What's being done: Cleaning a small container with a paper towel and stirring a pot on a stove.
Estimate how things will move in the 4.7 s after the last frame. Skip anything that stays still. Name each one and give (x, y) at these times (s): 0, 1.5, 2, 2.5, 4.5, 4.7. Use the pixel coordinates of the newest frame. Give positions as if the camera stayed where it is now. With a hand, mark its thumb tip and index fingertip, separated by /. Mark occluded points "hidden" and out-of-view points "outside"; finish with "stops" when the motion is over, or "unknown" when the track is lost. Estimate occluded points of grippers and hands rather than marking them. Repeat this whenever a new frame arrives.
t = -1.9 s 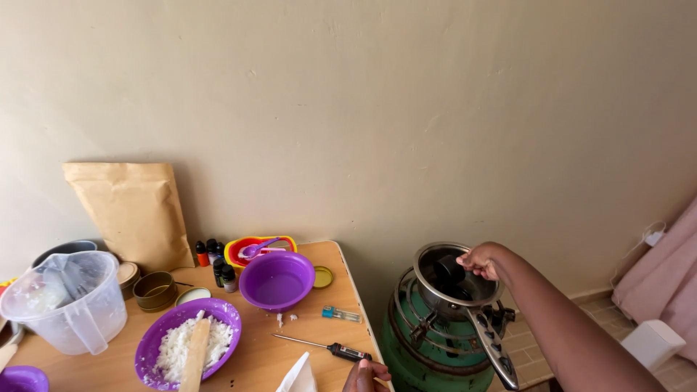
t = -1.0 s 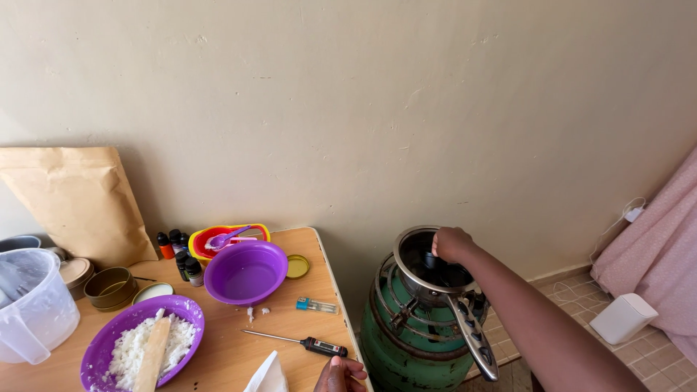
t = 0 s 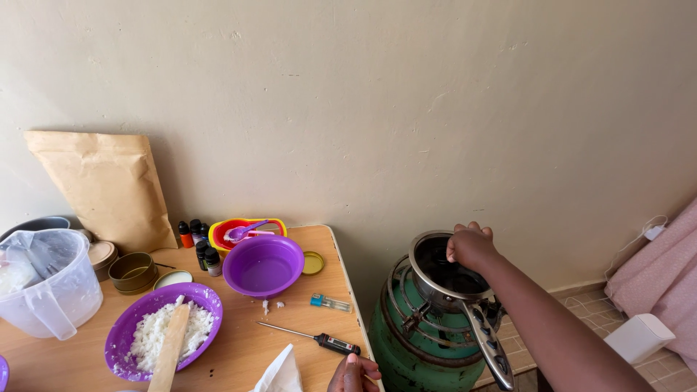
wide wooden stick with waxy tip: (171, 348) (171, 348) (173, 348) (238, 331) (204, 321) (204, 321)
wide wooden stick: hidden outside outside outside outside (30, 385)
left hand: (348, 354)/(378, 369) outside unknown
right hand: (456, 258)/(453, 265) (327, 345)/(337, 344) outside (232, 377)/(248, 367) outside/(45, 384) (95, 391)/(79, 386)

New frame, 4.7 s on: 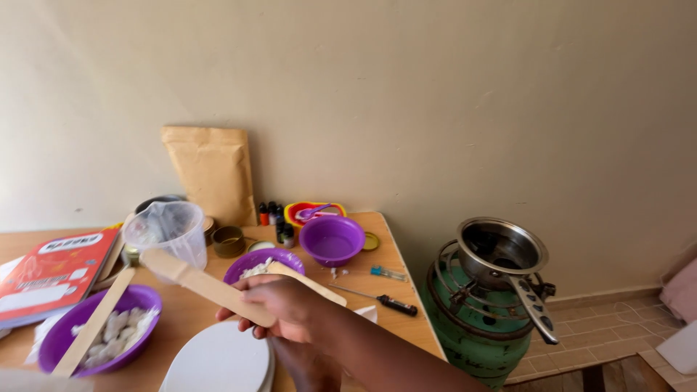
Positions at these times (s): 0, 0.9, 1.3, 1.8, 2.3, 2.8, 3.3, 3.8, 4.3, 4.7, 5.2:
small round black lid: hidden hidden hidden hidden hidden hidden hidden hidden hidden (491, 233) (509, 216)
wide wooden stick: (209, 287) (548, 248) (536, 252) (513, 248) (514, 243) (516, 246) (519, 251) (516, 252) (520, 249) (528, 249) (548, 238)
right hand: (245, 298)/(234, 295) (587, 247)/(563, 251) (569, 251)/(551, 259) (526, 251)/(529, 253) (526, 245)/(534, 253) (528, 249)/(537, 259) (535, 265)/(533, 268) (532, 262)/(531, 258) (534, 260)/(526, 265) (541, 263)/(536, 261) (561, 254)/(556, 246)

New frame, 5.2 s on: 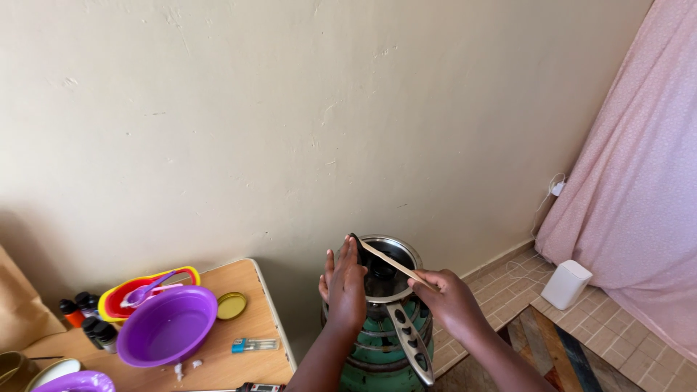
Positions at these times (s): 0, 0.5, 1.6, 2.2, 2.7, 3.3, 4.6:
small round black lid: (356, 248) outside outside outside outside outside outside
wide wooden stick: (396, 266) outside hidden hidden hidden hidden outside
left hand: (353, 263)/(354, 237) outside/(223, 386) outside outside outside outside outside
right hand: (409, 282)/(409, 269) outside outside outside outside outside outside

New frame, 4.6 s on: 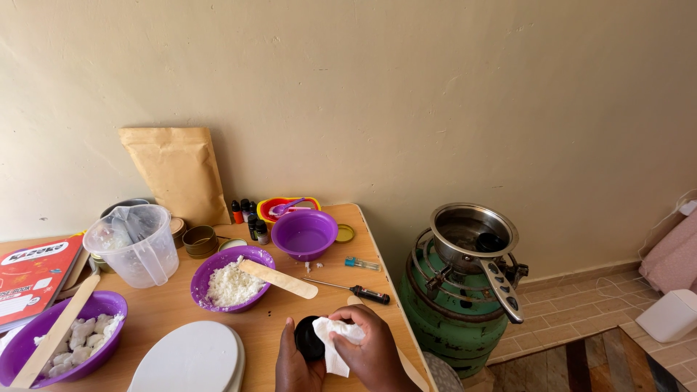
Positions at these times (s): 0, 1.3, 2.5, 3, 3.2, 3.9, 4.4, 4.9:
white paper towel: (337, 340) (349, 324) (358, 336) (360, 322) (358, 320) (345, 330) (349, 318) (318, 334)
left hand: (290, 319)/(319, 317) (297, 317)/(307, 320) (310, 325)/(342, 314) (293, 320)/(321, 313) (288, 320)/(320, 311) (289, 318)/(318, 311) (287, 319)/(318, 314) (301, 322)/(331, 316)
right hand: (332, 333)/(332, 319) (381, 299)/(383, 294) (355, 302)/(346, 307) (370, 316)/(361, 297) (375, 301)/(360, 294) (354, 321)/(339, 312) (347, 316)/(352, 288) (333, 352)/(312, 333)

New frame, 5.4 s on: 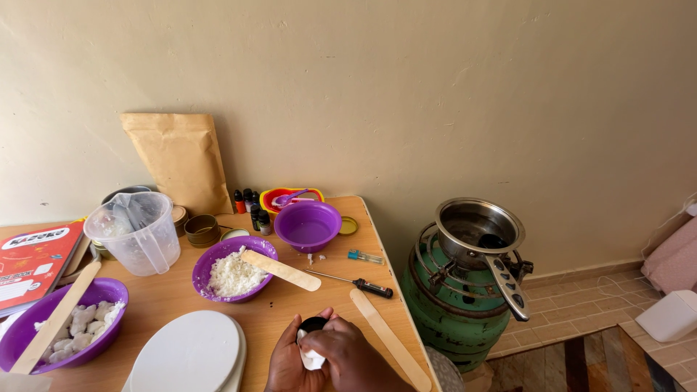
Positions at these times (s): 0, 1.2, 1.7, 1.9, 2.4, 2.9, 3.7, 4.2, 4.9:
small round black lid: (314, 332) (298, 345) (301, 345) (299, 346) (308, 335) (307, 343) (308, 348) (307, 347) (305, 341)
white paper towel: (310, 352) (314, 352) (338, 329) (319, 344) (312, 342) (313, 366) (316, 340) (326, 334) (316, 350)
left hand: (299, 315)/(330, 313) (270, 320)/(297, 325) (271, 318)/(292, 311) (266, 319)/(296, 306) (299, 312)/(317, 304) (297, 315)/(314, 320) (303, 312)/(318, 313) (301, 312)/(326, 311) (294, 314)/(314, 312)
right hand: (319, 349)/(303, 350) (318, 350)/(315, 340) (337, 325)/(339, 311) (317, 349)/(316, 332) (317, 357)/(300, 329) (329, 365)/(314, 357) (323, 352)/(308, 323) (319, 330)/(328, 323) (309, 356)/(307, 334)

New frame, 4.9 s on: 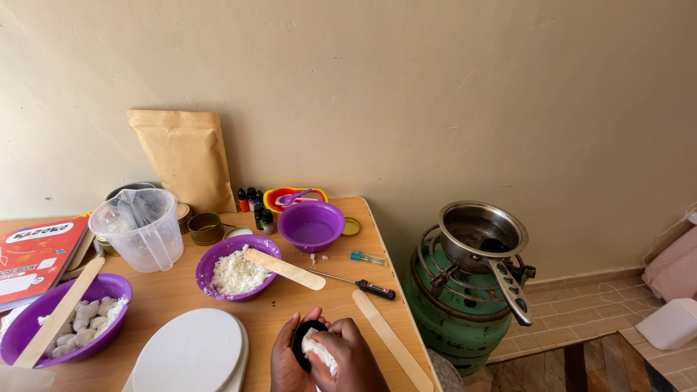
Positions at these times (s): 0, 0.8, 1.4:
left hand: (298, 314)/(318, 312) (305, 313)/(315, 315) (312, 310)/(314, 317)
right hand: (313, 357)/(312, 334) (309, 365)/(300, 364) (322, 356)/(324, 339)

